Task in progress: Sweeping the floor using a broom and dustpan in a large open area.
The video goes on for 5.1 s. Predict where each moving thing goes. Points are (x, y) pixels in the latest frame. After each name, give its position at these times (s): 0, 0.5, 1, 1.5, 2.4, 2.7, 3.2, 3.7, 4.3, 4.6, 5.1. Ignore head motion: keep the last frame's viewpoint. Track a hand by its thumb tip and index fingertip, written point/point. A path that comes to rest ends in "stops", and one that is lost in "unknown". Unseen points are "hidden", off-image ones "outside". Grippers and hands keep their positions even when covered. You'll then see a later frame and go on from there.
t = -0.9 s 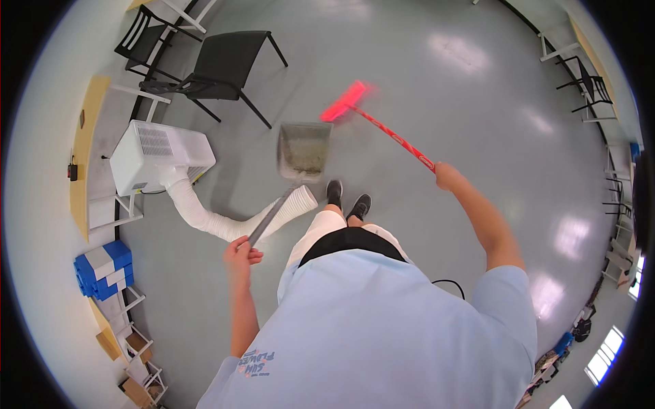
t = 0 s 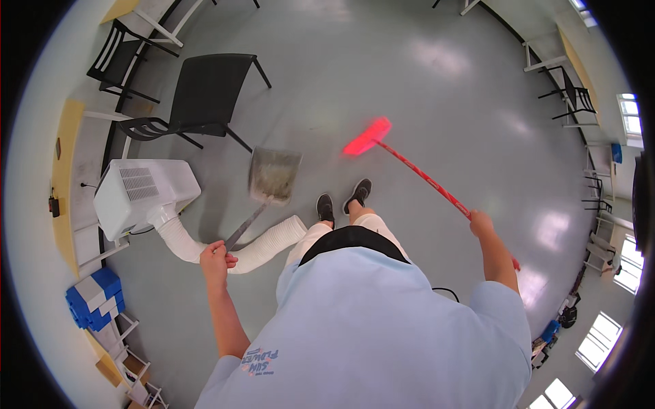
red broom: (404, 162) (348, 107) (414, 158) (426, 109) (439, 181) (404, 195) (419, 167) (454, 208) (479, 150) (486, 130) (499, 102)
gray long-handled dustpan: (273, 179) (310, 160) (324, 162) (355, 154) (344, 162) (340, 163) (342, 163) (357, 148) (387, 98) (404, 89) (443, 69)
left hand: (223, 247)/(225, 243) (245, 236)/(246, 233) (278, 206)/(276, 204) (316, 178)/(316, 177) (309, 179)/(309, 179) (311, 172)/(309, 174) (300, 171)/(300, 172) (306, 155)/(305, 155) (347, 109)/(345, 110) (371, 93)/(369, 94) (417, 68)/(415, 71)
right hand: (474, 220)/(474, 218) (394, 160)/(395, 158) (469, 225)/(470, 225) (437, 169)/(438, 173) (435, 247)/(437, 247) (412, 271)/(416, 270) (431, 262)/(434, 260) (432, 274)/(433, 275) (467, 200)/(467, 203) (481, 176)/(480, 179) (498, 144)/(497, 146)

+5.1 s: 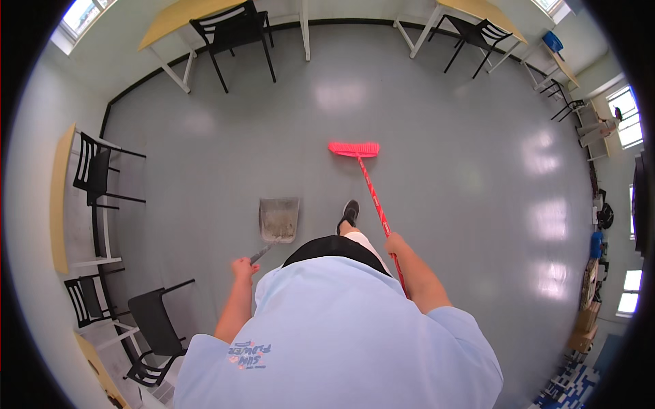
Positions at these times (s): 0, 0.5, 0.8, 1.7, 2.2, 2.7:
red broom: (369, 186) (375, 135) (371, 113) (365, 43) (353, 8) (360, 35)
gray long-handled dustpan: (278, 222) (294, 164) (305, 143) (326, 67) (333, 50) (334, 51)
left hand: (249, 259)/(251, 259) (265, 208)/(268, 210) (274, 173)/(276, 175) (309, 87)/(310, 89) (332, 64)/(330, 69) (336, 63)/(335, 67)
right hand: (389, 245)/(390, 248) (404, 185)/(405, 189) (398, 153)/(399, 156) (392, 64)/(396, 65) (371, 20)/(374, 21) (415, 40)/(413, 41)

